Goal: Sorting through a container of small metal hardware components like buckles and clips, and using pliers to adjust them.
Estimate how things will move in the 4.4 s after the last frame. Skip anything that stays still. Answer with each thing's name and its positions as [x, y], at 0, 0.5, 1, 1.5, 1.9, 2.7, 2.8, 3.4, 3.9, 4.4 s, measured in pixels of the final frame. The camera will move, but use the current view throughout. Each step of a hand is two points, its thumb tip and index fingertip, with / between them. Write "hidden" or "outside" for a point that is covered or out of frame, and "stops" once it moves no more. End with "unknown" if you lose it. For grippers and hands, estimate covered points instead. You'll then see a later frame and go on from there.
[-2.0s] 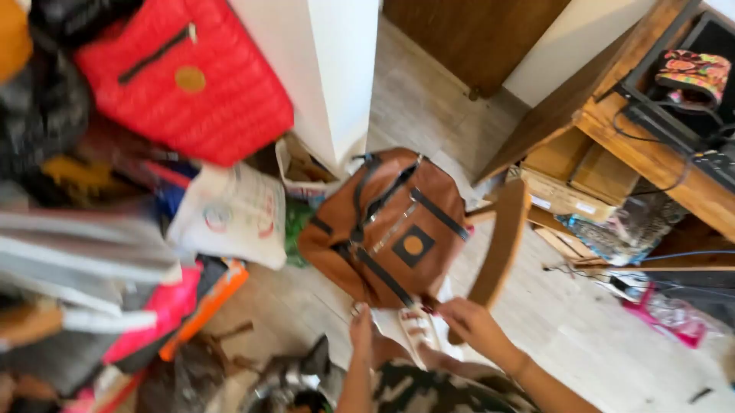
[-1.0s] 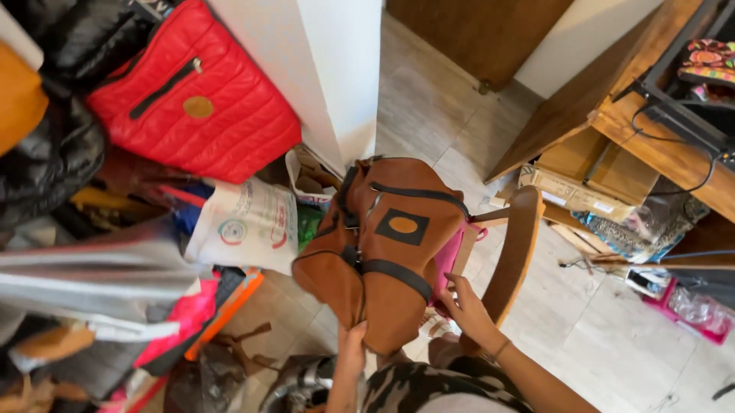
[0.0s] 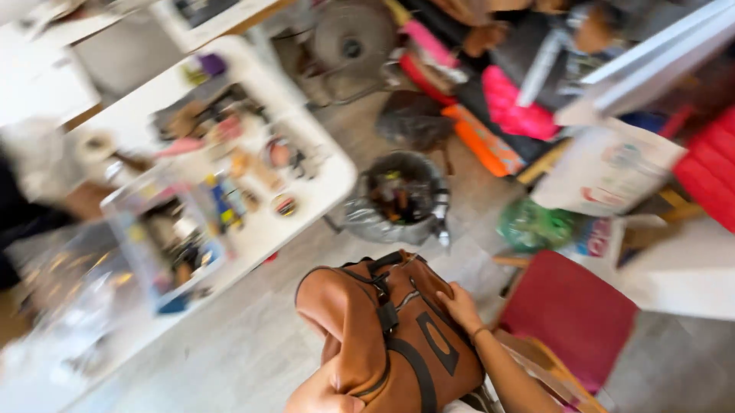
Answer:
brown leather duffel bag: [388, 335] outside outside outside outside outside stops
crumpled clear plastic bag: [40, 361] [40, 361] [40, 361] [40, 361] [49, 370] [67, 387] [68, 386] [95, 362] [66, 410] [56, 409]
left hand: [366, 392]/[388, 376] outside unknown
right hand: [436, 292]/[444, 294] [260, 380]/[272, 374] outside outside outside outside outside outside outside outside

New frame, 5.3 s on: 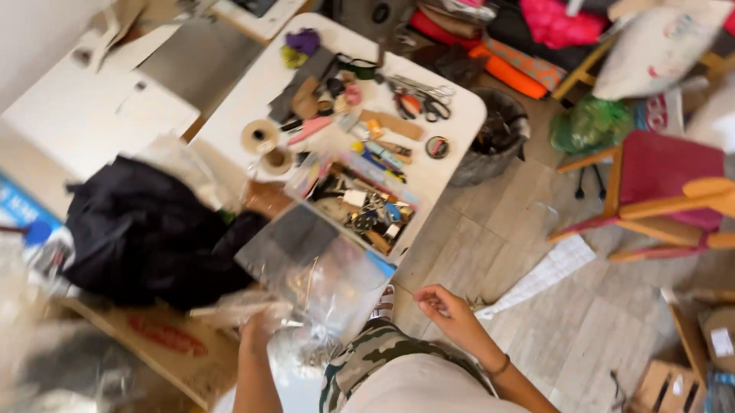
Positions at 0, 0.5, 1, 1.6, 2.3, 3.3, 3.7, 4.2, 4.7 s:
wooden chair with red seat: [666, 195] [666, 195] [666, 195] [673, 198] [628, 215] [523, 277] [505, 291] [462, 243] hidden
clear plastic container with heart pattern: [354, 204] [354, 204] [354, 204] [354, 204] [354, 204] [354, 204] [354, 204] [354, 204] [368, 200]
right hand: [420, 303]/[416, 293] [510, 252]/[508, 244] [672, 207]/[663, 204] [699, 198]/[699, 207] [653, 259]/[656, 256] [579, 356]/[584, 342] [570, 354]/[603, 347] [404, 195]/[396, 192] [377, 199]/[366, 195]

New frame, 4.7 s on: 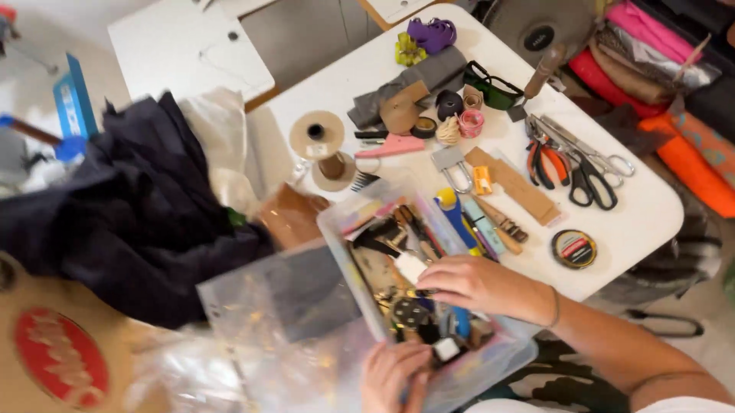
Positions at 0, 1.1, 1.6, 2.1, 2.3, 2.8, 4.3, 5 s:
clear plastic container with heart pattern: [419, 293] [413, 293] [406, 282] stops
flat blue rounded strip: outside outside [375, 409] hidden hidden hidden hidden hidden
metal thread snips: hidden hidden hidden [424, 389] [410, 357] outside outside outside
left hand: [427, 371]/[428, 358] [408, 411]/outside [432, 401]/[442, 392] [410, 379]/[404, 356] [394, 365]/[387, 330] outside outside outside
right hand: [434, 299]/[418, 286] [499, 336]/[494, 339] [418, 288]/[409, 289] [406, 282]/[397, 286] [416, 286]/[389, 284] [396, 277]/[389, 273] [460, 359]/[453, 341] outside

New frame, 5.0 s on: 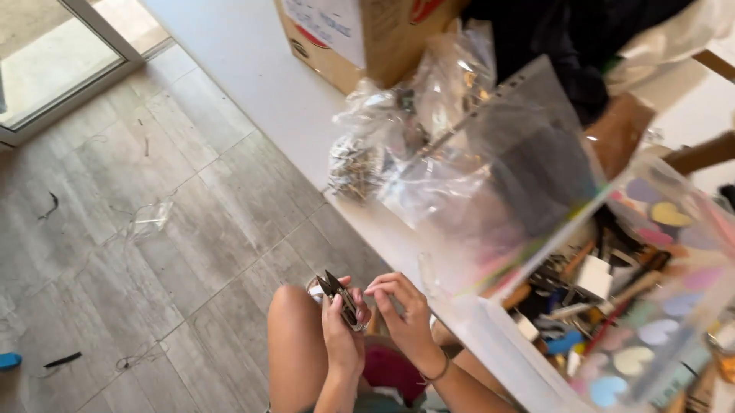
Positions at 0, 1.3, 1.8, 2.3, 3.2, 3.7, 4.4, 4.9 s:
flat blue rounded strip: hidden [391, 247] [346, 230] [268, 240] outside outside outside outside
metal thread snips: [340, 298] hidden hidden [283, 281] [400, 357] [574, 384] [531, 307] [624, 329]
right hand: [378, 290]/[367, 296] [394, 241]/[399, 242] [352, 229]/[356, 224] [290, 231]/[284, 232] outside outside outside outside

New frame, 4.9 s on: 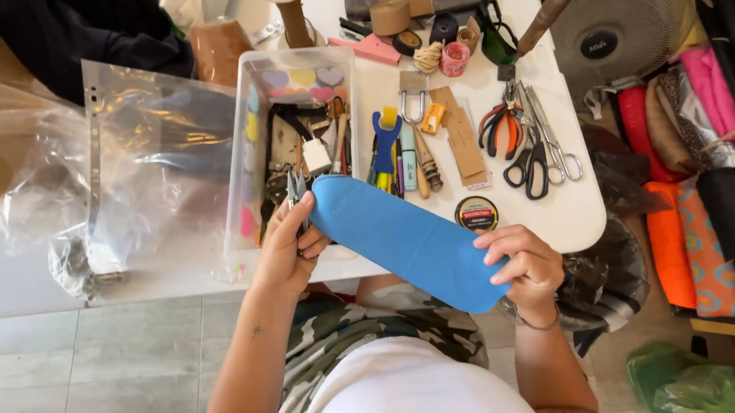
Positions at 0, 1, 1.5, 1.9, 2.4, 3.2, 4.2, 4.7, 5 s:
clear plastic container with heart pattern: [296, 155] [296, 155] [296, 155] [296, 155] [296, 155] [296, 155] [281, 179] [292, 181] [295, 180]
flat blue rounded strip: [408, 243] [471, 137] [453, 139] [452, 119] stops
metal thread snips: [296, 197] [264, 292] [233, 241] [223, 227] [192, 239] [199, 241] [182, 244] [201, 251] [207, 257]
black leather tabs with metal rings: [279, 187] [279, 187] [279, 187] [279, 187] [291, 199] [306, 110] [371, 86] [356, 76] [356, 76]
pink stapler: [367, 48] [367, 48] [367, 48] [367, 48] [367, 48] [367, 48] [367, 48] [354, 52] [348, 47]
left hand: [310, 196]/[315, 199] [287, 298]/[297, 292] [228, 240]/[251, 217] [221, 227]/[233, 209] [183, 239]/[196, 215] [212, 245]/[223, 226] [218, 239]/[196, 225] [233, 243]/[220, 233] [239, 244]/[228, 235]
right hand: [475, 265]/[489, 280] [485, 85]/[476, 74] [442, 94]/[445, 62] [353, 93]/[351, 92] [311, 216]/[296, 189] [324, 143]/[307, 130] [366, 90]/[369, 74] [363, 78]/[356, 68] [379, 57]/[358, 44]

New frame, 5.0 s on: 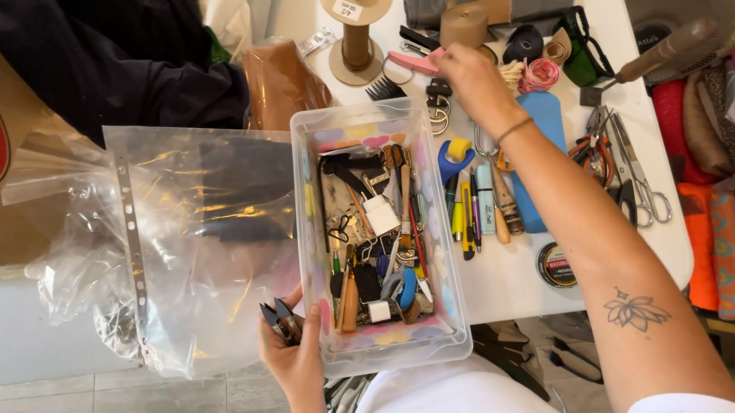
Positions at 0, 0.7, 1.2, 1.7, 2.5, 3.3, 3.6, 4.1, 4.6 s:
metal thread snips: [281, 322] [292, 317] [273, 321] [299, 346] [327, 283] [316, 286] [304, 296] [292, 308] [294, 303]
pink stapler: [419, 62] [435, 67] stops
small clear plastic piece: hidden hidden [403, 255] [457, 145] [463, 126] hidden hidden hidden hidden
short black strap: hidden [352, 177] [352, 177] [352, 177] [352, 177] [370, 193] [377, 157] hidden hidden
left hand: [314, 305]/[300, 293] [322, 308]/[310, 296] [291, 309]/[294, 295] [287, 357]/[318, 323] [329, 294]/[325, 253] [319, 295]/[318, 259] [317, 296]/[314, 275] [305, 307]/[302, 289] [307, 305]/[305, 287]
right hand: [454, 74]/[431, 59] [370, 180]/[367, 168] [412, 278]/[382, 246] [463, 148]/[448, 134] [451, 123]/[457, 122] [355, 190]/[337, 181] [391, 166]/[365, 140] [354, 167]/[328, 161] [336, 206]/[333, 189]

